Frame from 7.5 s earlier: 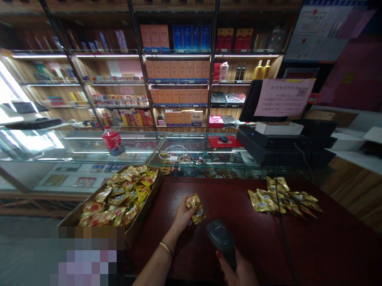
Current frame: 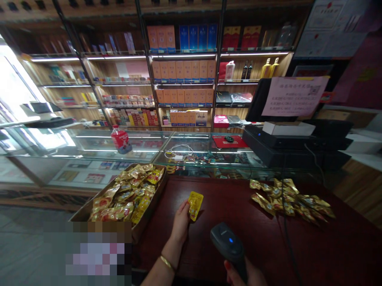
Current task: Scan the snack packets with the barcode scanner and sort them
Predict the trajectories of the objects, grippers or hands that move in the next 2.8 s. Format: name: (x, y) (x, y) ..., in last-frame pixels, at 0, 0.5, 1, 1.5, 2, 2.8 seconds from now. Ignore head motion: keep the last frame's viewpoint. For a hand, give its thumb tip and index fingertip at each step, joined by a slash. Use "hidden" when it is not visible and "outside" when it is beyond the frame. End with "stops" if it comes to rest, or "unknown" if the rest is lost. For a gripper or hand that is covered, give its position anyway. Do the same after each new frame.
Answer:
black handheld barcode scanner: hidden hidden (232, 241) (246, 227) (246, 229) (247, 232)
yellow snack packet: (195, 206) (192, 205) (213, 216) (224, 234) (222, 234) (216, 234)
left hand: (191, 203)/(191, 199) (195, 212)/(191, 197) (209, 218)/(204, 210) (215, 225)/(216, 224) (211, 221)/(212, 225) (215, 220)/(217, 227)

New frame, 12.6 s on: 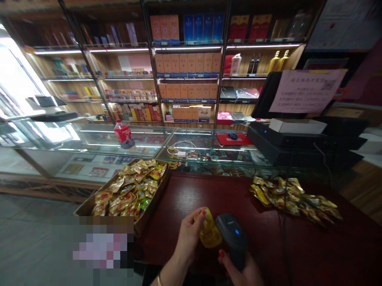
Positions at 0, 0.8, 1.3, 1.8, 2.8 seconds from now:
black handheld barcode scanner: (233, 234) (236, 220) (247, 224) stops
yellow snack packet: (209, 228) (227, 246) (220, 217) (223, 231) (221, 222)
left hand: (206, 212)/(207, 209) (229, 263)/(231, 255) (228, 232)/(230, 229) (227, 247)/(229, 250) (222, 222)/(227, 224)
right hand: (224, 249)/(228, 249) (240, 234)/(235, 222) (233, 236)/(235, 233) (230, 239)/(233, 233) (232, 236)/(236, 233)

